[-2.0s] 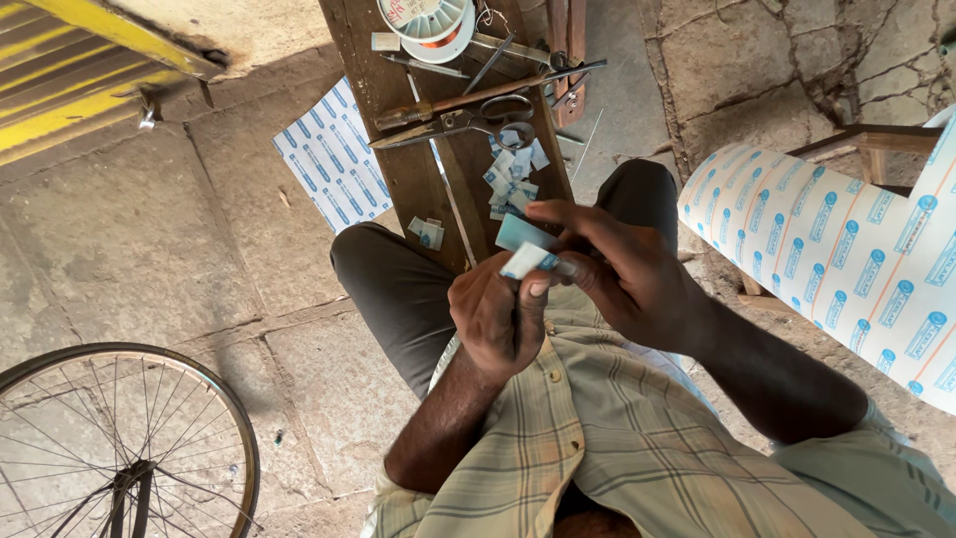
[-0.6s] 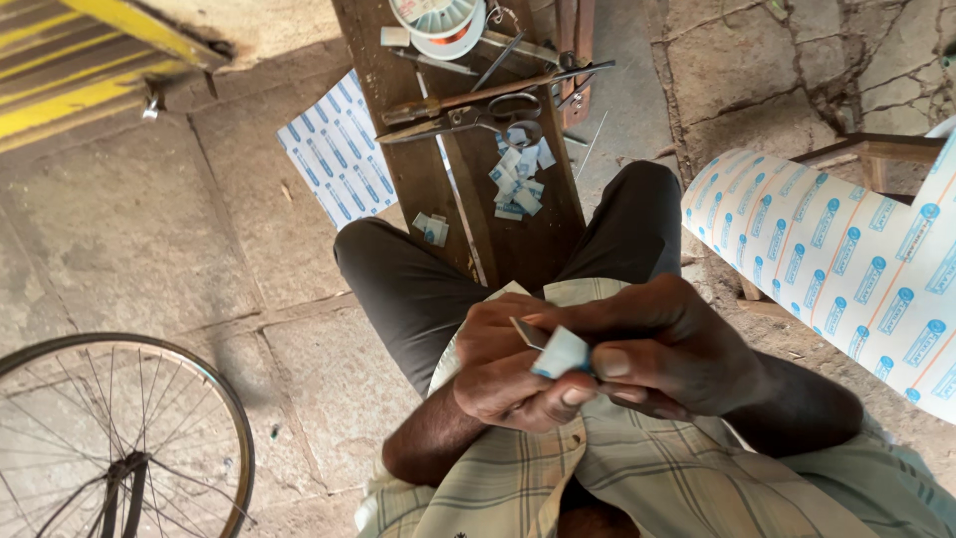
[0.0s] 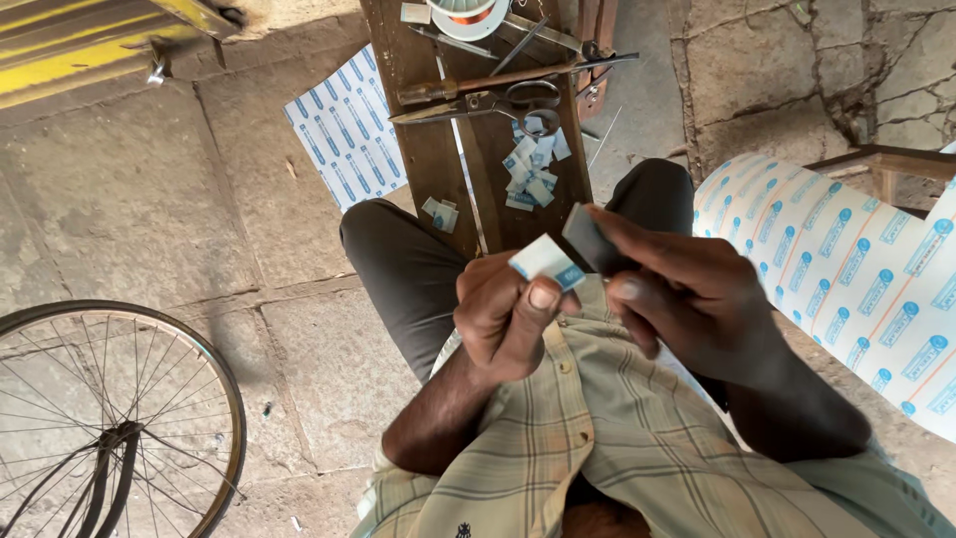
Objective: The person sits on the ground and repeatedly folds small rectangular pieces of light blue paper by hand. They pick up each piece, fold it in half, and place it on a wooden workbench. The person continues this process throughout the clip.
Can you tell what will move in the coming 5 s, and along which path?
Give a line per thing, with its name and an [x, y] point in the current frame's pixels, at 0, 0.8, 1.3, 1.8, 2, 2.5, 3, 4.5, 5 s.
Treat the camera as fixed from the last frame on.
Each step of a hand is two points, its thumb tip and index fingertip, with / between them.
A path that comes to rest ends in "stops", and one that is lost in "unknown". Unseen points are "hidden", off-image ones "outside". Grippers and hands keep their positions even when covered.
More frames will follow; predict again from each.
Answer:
steel ruler: [620, 262] [692, 294] [761, 286] [754, 310] [765, 379] [722, 343] [711, 340] [734, 276] [720, 275]
small blue-and-white paper piece: [547, 265] [533, 303] [449, 190] [440, 197] [437, 200] [437, 200] hidden hidden hidden
left hand: [546, 289]/[559, 295] [548, 311]/[556, 317] [445, 198]/[437, 198] [423, 205]/[413, 195] [420, 183]/[386, 182] [453, 229]/[417, 190] [443, 226]/[419, 194] [491, 199]/[509, 177] [495, 200]/[500, 193]
right hand: [622, 285]/[602, 215] [686, 231]/[634, 202] [801, 204]/[768, 160] [759, 264]/[745, 213] [778, 264]/[760, 217] [733, 266]/[709, 227] [720, 262]/[692, 227] [729, 282]/[700, 272] [716, 281]/[688, 273]

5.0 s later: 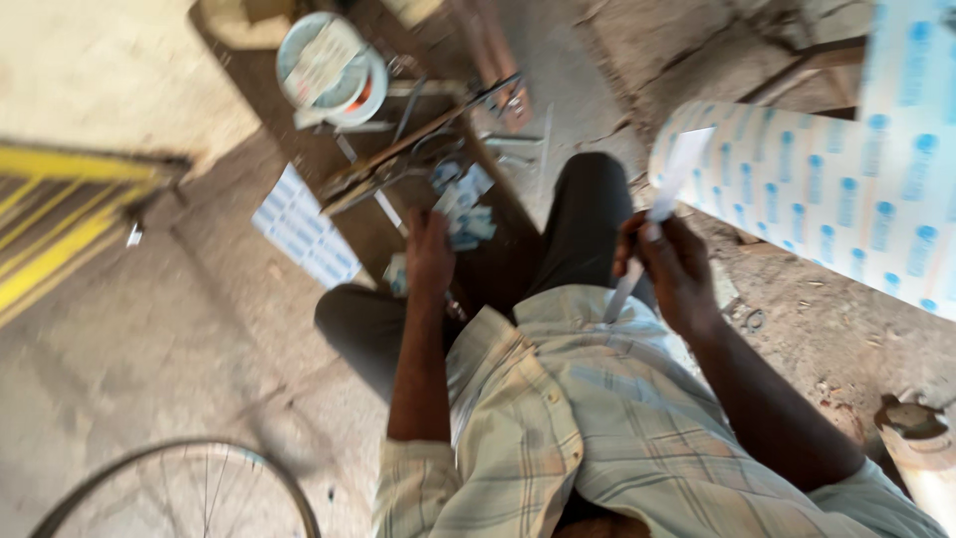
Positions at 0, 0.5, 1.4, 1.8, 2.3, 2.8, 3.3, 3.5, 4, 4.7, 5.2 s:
steel ruler: [654, 221] [621, 234] [565, 266] [576, 270] [563, 280] [510, 307] [518, 320] [520, 321] [516, 316] stops
small blue-and-white paper piece: hidden [463, 239] [433, 258] [416, 264] [426, 247] [425, 254] [433, 262] stops
left hand: [443, 226]/[444, 219] [468, 245]/[473, 227] [440, 252]/[441, 244] [436, 240]/[445, 226] [456, 248]/[455, 230] [434, 264]/[425, 251] [436, 270]/[428, 255] stops
right hand: [651, 228]/[627, 230] [625, 233]/[596, 235] [564, 274]/[549, 271] [569, 288]/[557, 262] [568, 287]/[551, 264] [577, 260]/[559, 249] [588, 243]/[567, 230] [584, 251]/[567, 231] [557, 265]/[545, 247] stops

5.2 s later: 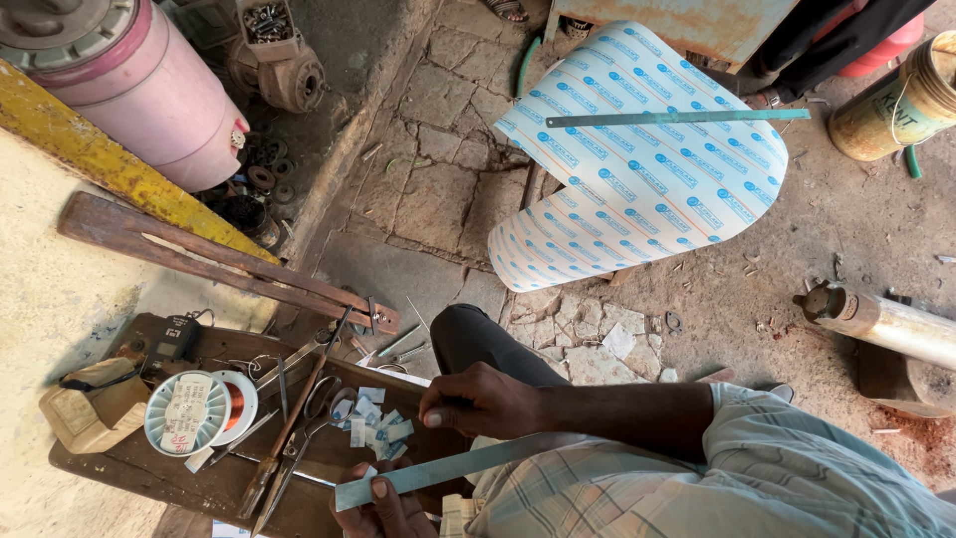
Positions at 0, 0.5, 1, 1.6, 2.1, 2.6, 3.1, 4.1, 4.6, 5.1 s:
steel ruler: [460, 465] [461, 461] [461, 463] [455, 466] [455, 468] [451, 467] [449, 459] [449, 445] stops
small blue-and-white paper piece: [369, 474] [370, 471] [373, 472] [373, 471] [372, 474] [371, 472] [370, 472] [362, 503] hidden hidden
left hand: [372, 483]/[364, 468] [375, 478]/[366, 471] [376, 479]/[368, 470] [374, 481]/[367, 468] [375, 482]/[367, 472] [374, 480]/[365, 472] [376, 475]/[361, 473] [345, 502]/[371, 473] [373, 491]/[388, 481] [357, 494]/[378, 479]
right hand: [431, 421]/[426, 418] [438, 416]/[420, 422] [432, 431]/[424, 428] [433, 456]/[421, 455] [433, 464]/[420, 460] [441, 477]/[426, 467] [445, 485]/[431, 470] [438, 473]/[424, 454] [438, 462]/[437, 451] [440, 460]/[437, 451]

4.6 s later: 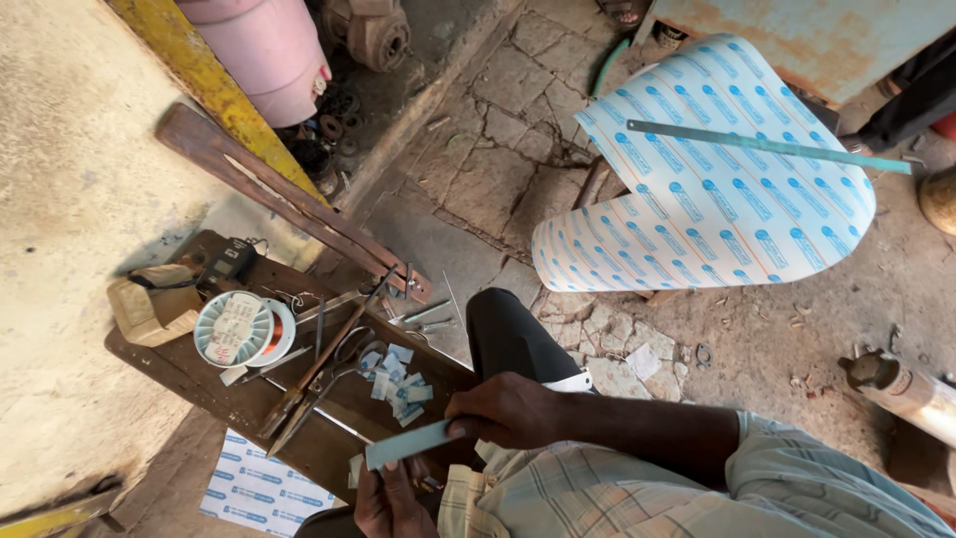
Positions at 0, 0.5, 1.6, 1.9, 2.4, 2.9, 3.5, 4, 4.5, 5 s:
steel ruler: [463, 427] [462, 425] [470, 417] [466, 379] [450, 363] [458, 359] [464, 359] [478, 371] [475, 383] [472, 366]
small blue-and-white paper piece: hidden hidden hidden [390, 442] [393, 416] [396, 387] [398, 388] [407, 393] stops
left hand: [383, 459]/[397, 451] [367, 459]/[388, 448] [388, 451]/[395, 438] [403, 444]/[393, 437] [408, 409]/[393, 392] [411, 406]/[397, 394] [412, 406]/[400, 395] [414, 415]/[407, 403] [414, 411]/[412, 403] [410, 439]/[402, 416]
right hand: [455, 436]/[454, 426] [457, 434]/[453, 426] [466, 437]/[460, 419] [486, 353]/[455, 360] [461, 380]/[414, 358] [474, 381]/[422, 358] [476, 383]/[425, 360] [471, 402]/[399, 380] [498, 436]/[393, 396] [476, 388]/[401, 364]

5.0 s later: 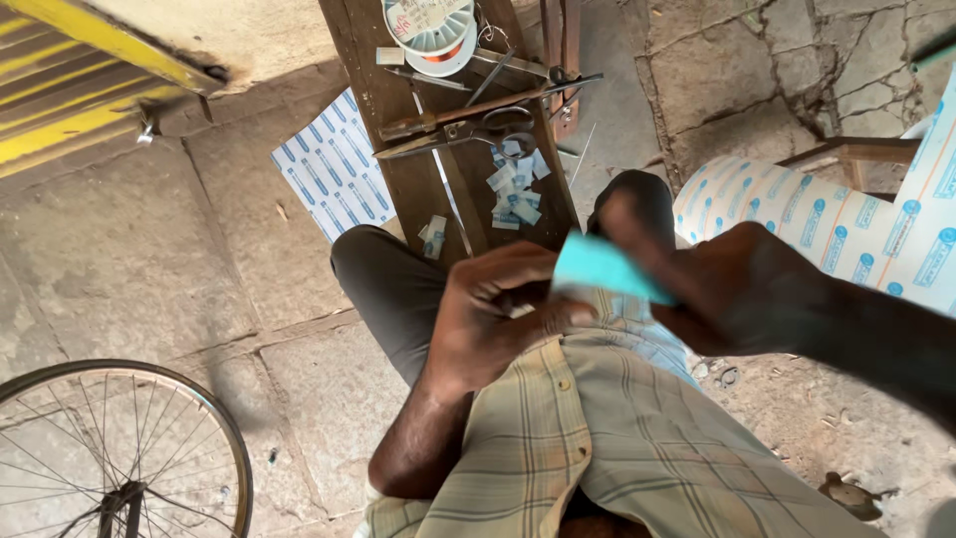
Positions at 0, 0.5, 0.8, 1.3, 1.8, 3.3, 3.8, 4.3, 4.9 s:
steel ruler: [657, 284] [691, 234] [708, 246] [702, 273] [720, 287] [620, 271] [618, 295] [704, 241] [712, 268]
small blue-and-white paper piece: [593, 259] [594, 263] [595, 271] [602, 273] [605, 279] hidden [588, 323] [537, 289] [615, 284]
left hand: [580, 303]/[585, 273] [582, 273]/[575, 255] [587, 277]/[586, 259] [594, 283]/[590, 272] [598, 296]/[590, 284] [585, 294]/[574, 275] [559, 293]/[561, 287] [512, 266]/[512, 246] [610, 267]/[618, 245]
right hand: [633, 302]/[592, 216] [630, 257]/[606, 248] [621, 276]/[613, 262] [620, 285]/[623, 274] [629, 295]/[624, 285] [627, 299]/[613, 263] [635, 302]/[606, 306] [736, 266]/[671, 270] [638, 287]/[632, 279]

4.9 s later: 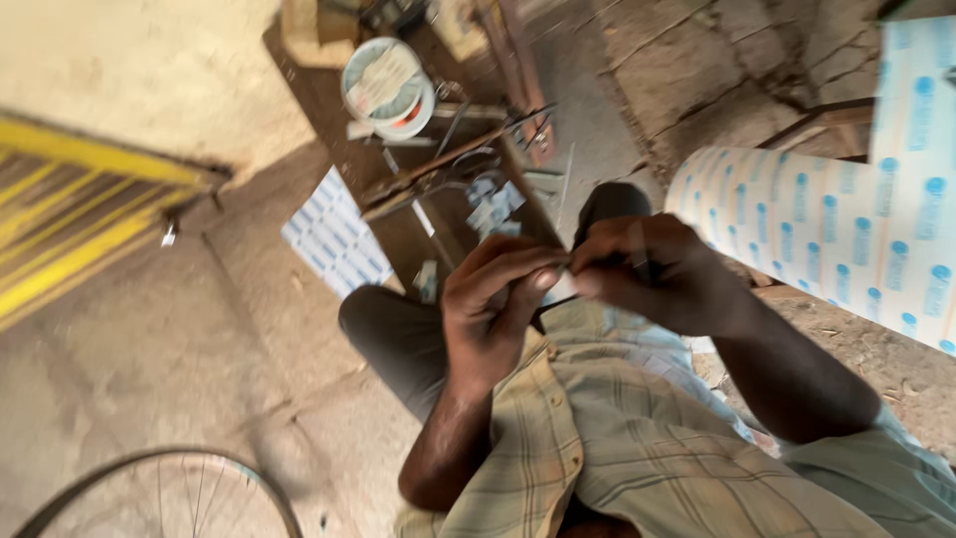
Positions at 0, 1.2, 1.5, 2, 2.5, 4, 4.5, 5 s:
steel ruler: [641, 254] [539, 250] [537, 303] [516, 339] [586, 313] [690, 227] [722, 200] [693, 182]
small blue-and-white paper piece: [560, 287] [434, 268] [470, 290] [507, 340] [504, 350] [670, 177] [707, 163] [688, 120]
left hand: [552, 273]/[553, 252] [444, 280]/[456, 287] [473, 294]/[483, 294] [529, 367]/[541, 346] [520, 366]/[519, 368] [366, 299]/[391, 311] [426, 271]/[417, 235] [414, 265]/[426, 242]
right hand: [581, 286]/[574, 279] [561, 251]/[519, 203] [545, 316]/[507, 260] [546, 360]/[492, 309] [592, 343]/[559, 262] [688, 209]/[701, 138] [711, 190]/[707, 170] [692, 137]/[700, 182]

